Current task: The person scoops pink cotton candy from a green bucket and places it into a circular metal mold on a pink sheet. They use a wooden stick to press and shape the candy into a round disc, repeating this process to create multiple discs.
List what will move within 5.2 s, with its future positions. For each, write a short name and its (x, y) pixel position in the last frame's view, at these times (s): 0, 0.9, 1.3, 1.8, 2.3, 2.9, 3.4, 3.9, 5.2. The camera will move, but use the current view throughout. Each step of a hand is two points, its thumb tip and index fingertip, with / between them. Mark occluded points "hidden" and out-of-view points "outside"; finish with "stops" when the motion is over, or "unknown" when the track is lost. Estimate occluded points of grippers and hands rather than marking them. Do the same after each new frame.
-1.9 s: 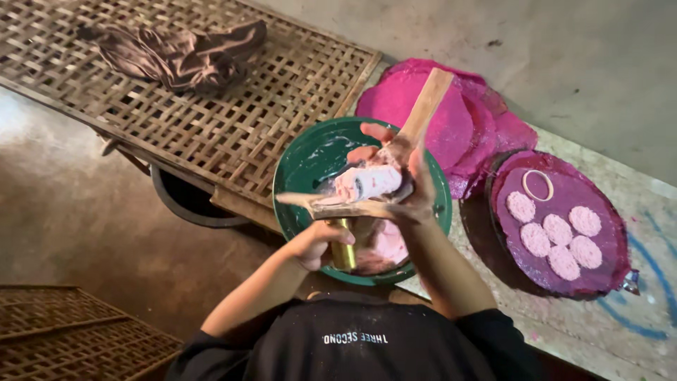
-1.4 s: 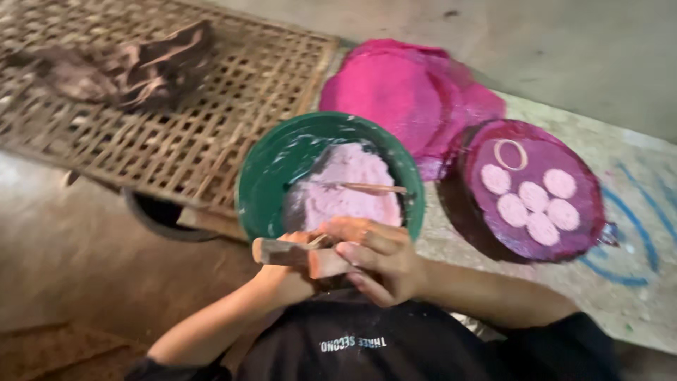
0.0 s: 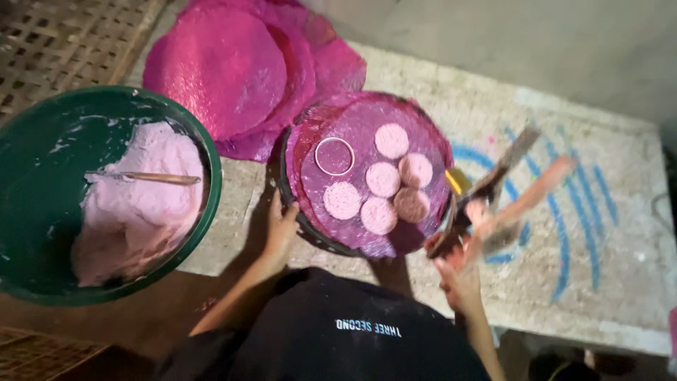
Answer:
wooden dough press with brass nozzle: (487, 206) (327, 202) (352, 164) (333, 158) (324, 145) (327, 149) (346, 150) (466, 185) (350, 138)
left hand: (296, 202)/(281, 182) (270, 138)/(310, 126) (283, 115)/(294, 106) (267, 108)/(277, 109) (260, 91)/(274, 96) (270, 98)/(281, 98) (295, 151)/(303, 122) (321, 179)/(329, 126) (285, 87)/(306, 103)
right hand: (438, 266)/(456, 230) (390, 230)/(350, 254) (398, 169)/(381, 203) (368, 164)/(370, 203) (355, 159)/(358, 188) (361, 157)/(368, 191) (386, 191)/(369, 194) (478, 231)/(440, 207) (376, 141)/(393, 173)

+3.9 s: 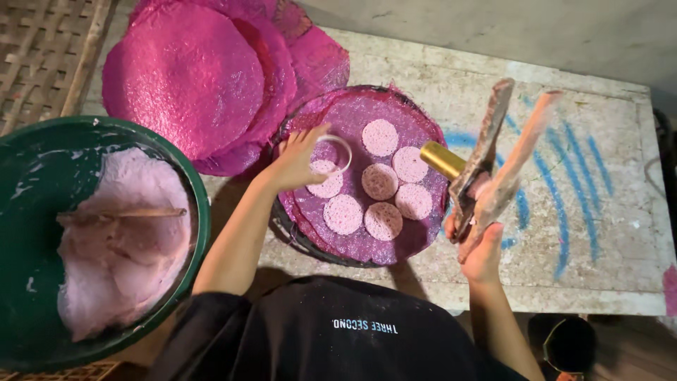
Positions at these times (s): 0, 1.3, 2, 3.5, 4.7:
wooden dough press with brass nozzle: (487, 180) (356, 137) (355, 135) (30, 332) outside
small white ring mold: (331, 155) (346, 146) stops
left hand: (328, 183)/(329, 125) (279, 87)/(304, 103) (285, 84)/(307, 101) outside/(36, 344) outside
right hand: (507, 230)/(458, 202) (386, 139)/(404, 169) (386, 140)/(392, 158) (127, 237)/(108, 248) (167, 285)/(156, 269)

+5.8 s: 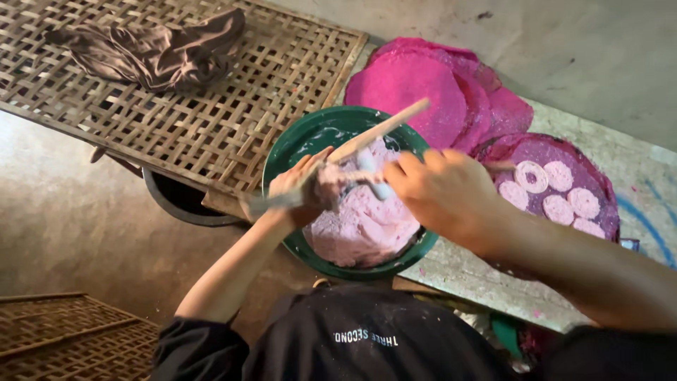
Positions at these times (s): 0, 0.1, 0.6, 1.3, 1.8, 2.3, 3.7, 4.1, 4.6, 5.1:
wooden dough press with brass nozzle: (323, 178) (323, 177) (329, 178) (309, 145) (315, 148) (317, 164) outside (614, 158) (593, 154) (587, 156)
wooden scooping stick: (372, 177) (351, 166) (360, 180) (372, 169) (385, 160) (371, 237) stops
left hand: (328, 186)/(324, 159) (338, 182)/(339, 173) (335, 174)/(329, 142) (312, 159)/(303, 119) (319, 156)/(296, 107) (322, 197)/(326, 181) (592, 107)/(633, 104) (537, 119)/(554, 117) (514, 112)/(534, 117) (504, 170)/(499, 156)
right hand: (409, 187)/(403, 179) (380, 179)/(379, 171) (364, 189)/(366, 184) (376, 192)/(372, 181) (390, 172)/(381, 164) (390, 198)/(384, 160) (671, 202)/(613, 221) (621, 187)/(589, 217) (595, 185)/(585, 218) (603, 189)/(568, 203)

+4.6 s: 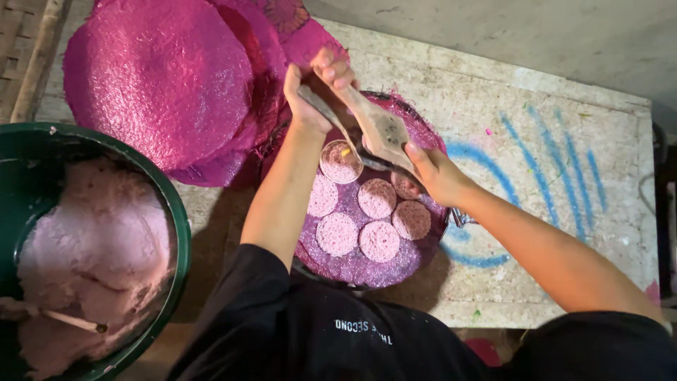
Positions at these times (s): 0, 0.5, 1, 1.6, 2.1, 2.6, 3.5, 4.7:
wooden dough press with brass nozzle: (373, 132) (384, 119) (455, 169) (502, 198) (302, 67) (238, 42) stops
small white ring mold: (342, 162) (342, 162) (339, 158) (345, 109) (247, 77) stops
round purple mesh sheet: (368, 199) (368, 199) (368, 199) (368, 199) (368, 199) (376, 192) (381, 182) (605, 177)
left hand: (296, 62)/(321, 69) (322, 135)/(321, 111) (327, 174)/(332, 143) (351, 137)/(325, 70) (266, 157)/(246, 134) (292, 210)/(288, 193) (315, 202)/(311, 188) (606, 142)/(625, 129)
right hand: (412, 149)/(410, 184) (423, 150)/(398, 165) (481, 219)/(436, 181) (513, 260)/(473, 213) (327, 135)/(341, 103) (380, 123)/(385, 102) (457, 171)/(459, 169) outside

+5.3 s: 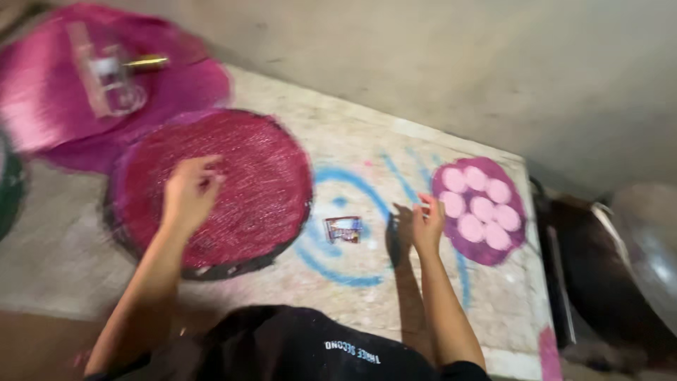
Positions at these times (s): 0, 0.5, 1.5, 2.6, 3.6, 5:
wooden dough press with brass nozzle: (109, 69) (109, 69) (257, 181) (254, 197) (274, 209) (165, 182)
small white ring mold: (127, 98) (127, 98) (126, 107) (111, 194) stops
left hand: (223, 181)/(219, 162) (78, 253)/(69, 237) (108, 90)/(100, 78) (128, 186)/(123, 178) (153, 198)/(142, 177) (83, 138)/(97, 146)
right hand: (416, 202)/(422, 193) (138, 135)/(147, 114) (226, 239)/(240, 220) (211, 269)/(234, 227) (229, 271)/(252, 236) (184, 183)/(219, 217)

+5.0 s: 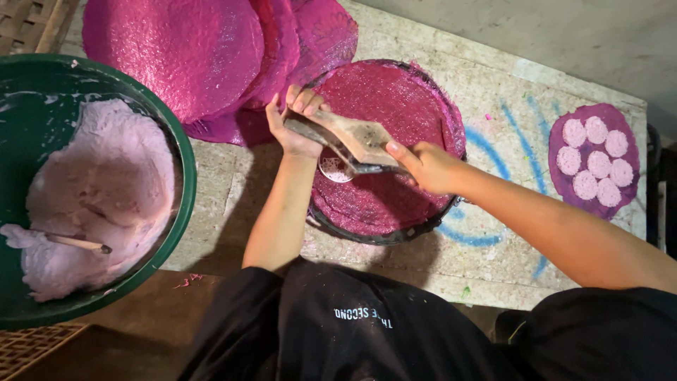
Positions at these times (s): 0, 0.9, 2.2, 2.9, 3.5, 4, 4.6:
wooden dough press with brass nozzle: (354, 143) (346, 130) (406, 201) (218, 332) outside outside outside
wooden scooping stick: (72, 242) (72, 242) (72, 242) (72, 242) (24, 246) hidden hidden
left hand: (273, 96)/(290, 105) (268, 75)/(286, 88) (410, 244)/(434, 179) (161, 310)/(166, 292) outside outside outside
right hand: (390, 146)/(409, 179) (385, 136)/(401, 166) (443, 254)/(455, 225) outside/(305, 352) (73, 243)/(73, 204) (44, 160)/(64, 158) (54, 247)/(48, 239)

